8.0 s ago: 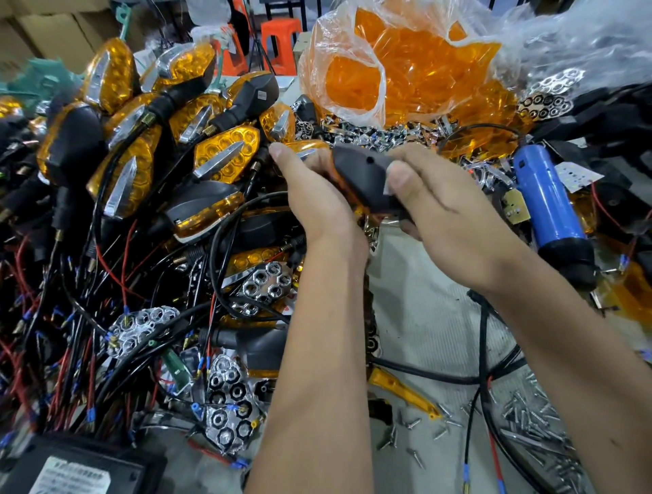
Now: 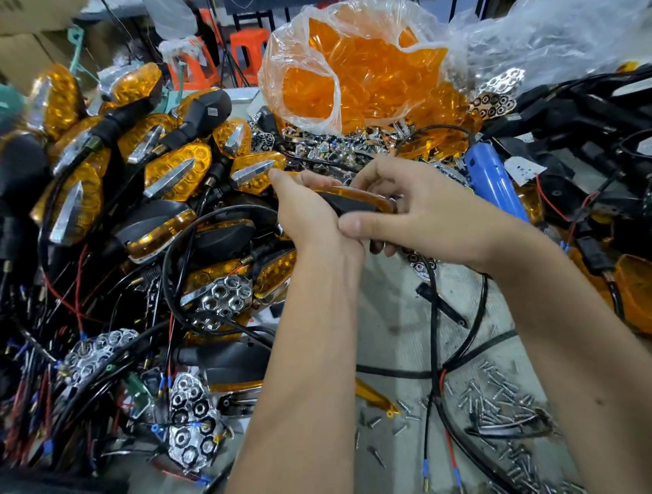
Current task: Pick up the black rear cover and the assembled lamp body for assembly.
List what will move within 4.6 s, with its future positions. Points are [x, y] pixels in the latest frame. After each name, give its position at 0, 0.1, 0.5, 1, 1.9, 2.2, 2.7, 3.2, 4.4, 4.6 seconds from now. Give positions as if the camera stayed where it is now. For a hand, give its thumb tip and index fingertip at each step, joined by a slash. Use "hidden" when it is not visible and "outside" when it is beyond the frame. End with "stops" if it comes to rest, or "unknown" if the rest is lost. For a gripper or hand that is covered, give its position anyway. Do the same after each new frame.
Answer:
black and amber turn signal lamp: [351, 201] [351, 199] [372, 206] [395, 220] [363, 231] [366, 232] [374, 205] [363, 169] [388, 173] [385, 170]
right hand: [336, 214]/[353, 202] [347, 224]/[354, 198] [381, 181]/[366, 218] [396, 203]/[386, 214] [378, 193]/[363, 217] [377, 198]/[361, 222] [395, 181]/[385, 207] [366, 183]/[379, 164] [375, 204]/[403, 165] [373, 198]/[393, 162]

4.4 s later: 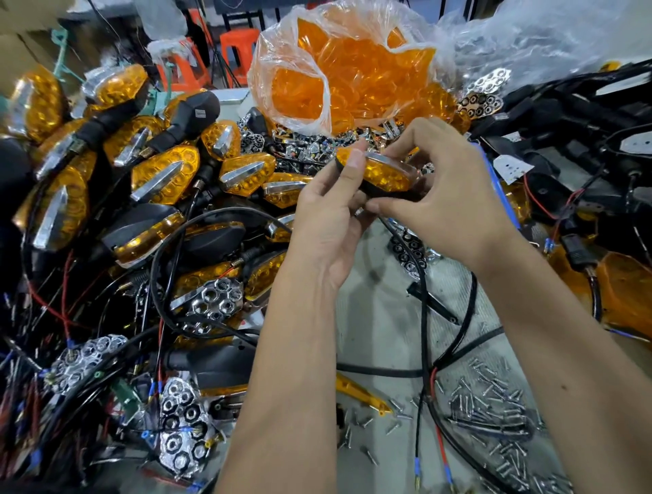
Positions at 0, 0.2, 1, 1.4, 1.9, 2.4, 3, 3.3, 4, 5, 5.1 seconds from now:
black and amber turn signal lamp: [377, 173] [374, 171] [376, 180] [375, 182] [374, 171] [364, 193] [385, 223] [375, 232] [376, 210] [359, 198] [357, 196]
left hand: [357, 158]/[366, 151] [360, 164]/[362, 157] [366, 180]/[364, 158] [341, 145]/[370, 153] [342, 154]/[360, 145] [325, 158]/[358, 170] [315, 140]/[379, 192] [302, 144]/[374, 210] [309, 137]/[365, 185] [349, 174]/[355, 182] [342, 165]/[353, 179]
right hand: [364, 204]/[391, 166] [362, 198]/[382, 162] [377, 203]/[377, 189] [363, 208]/[385, 175] [363, 179]/[385, 174] [356, 206]/[378, 195] [399, 132]/[409, 195] [389, 187]/[386, 200] [406, 147]/[388, 175] [442, 339]/[440, 350] [440, 336]/[437, 350]

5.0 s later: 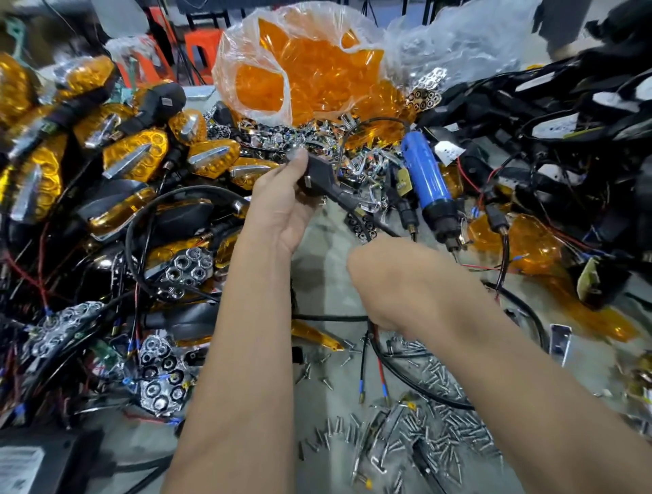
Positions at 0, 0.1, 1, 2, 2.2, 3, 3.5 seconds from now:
black and amber turn signal lamp: [317, 177] [315, 176] [313, 170] [327, 170] [323, 170] [332, 175] [330, 178]
blue electric screwdriver: [428, 183] [428, 183] [428, 183] [428, 183] [428, 183] [428, 183] [417, 167]
left hand: [306, 156]/[313, 164] [299, 147]/[311, 161] [347, 177]/[324, 170] [354, 195]/[349, 176] [351, 193]/[351, 176] [361, 203]/[351, 182] [361, 195]/[351, 190]
right hand: [386, 289]/[381, 292] [384, 285]/[378, 291] [349, 149]/[352, 146] [341, 170]/[349, 172] [340, 168]/[343, 166] [352, 146]/[364, 163] [395, 183]/[439, 191]

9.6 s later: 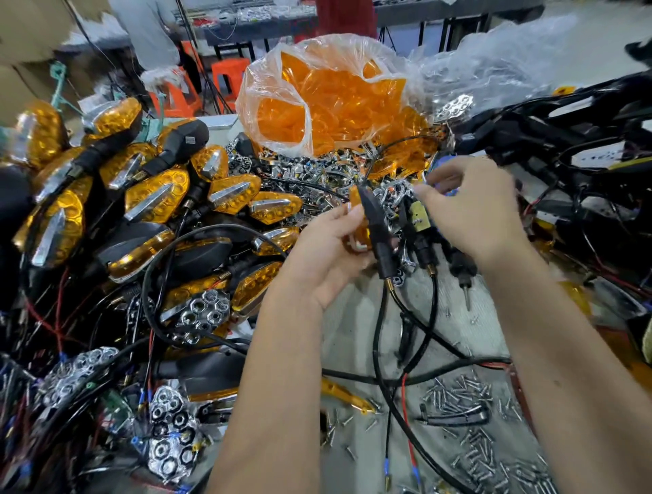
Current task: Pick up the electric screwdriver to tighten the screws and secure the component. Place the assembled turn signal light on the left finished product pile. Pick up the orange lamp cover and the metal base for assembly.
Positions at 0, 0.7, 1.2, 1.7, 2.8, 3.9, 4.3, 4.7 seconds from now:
black and amber turn signal lamp: [367, 216] [458, 150] [260, 133] [60, 115] [33, 139] stops
blue electric screwdriver: [451, 219] [444, 198] stops
chrome metal piece: hidden hidden hidden hidden hidden hidden [337, 234] [326, 261]
left hand: [363, 215]/[380, 214] [393, 194]/[393, 220] unknown
right hand: [412, 183]/[424, 182] [475, 119]/[435, 150] unknown

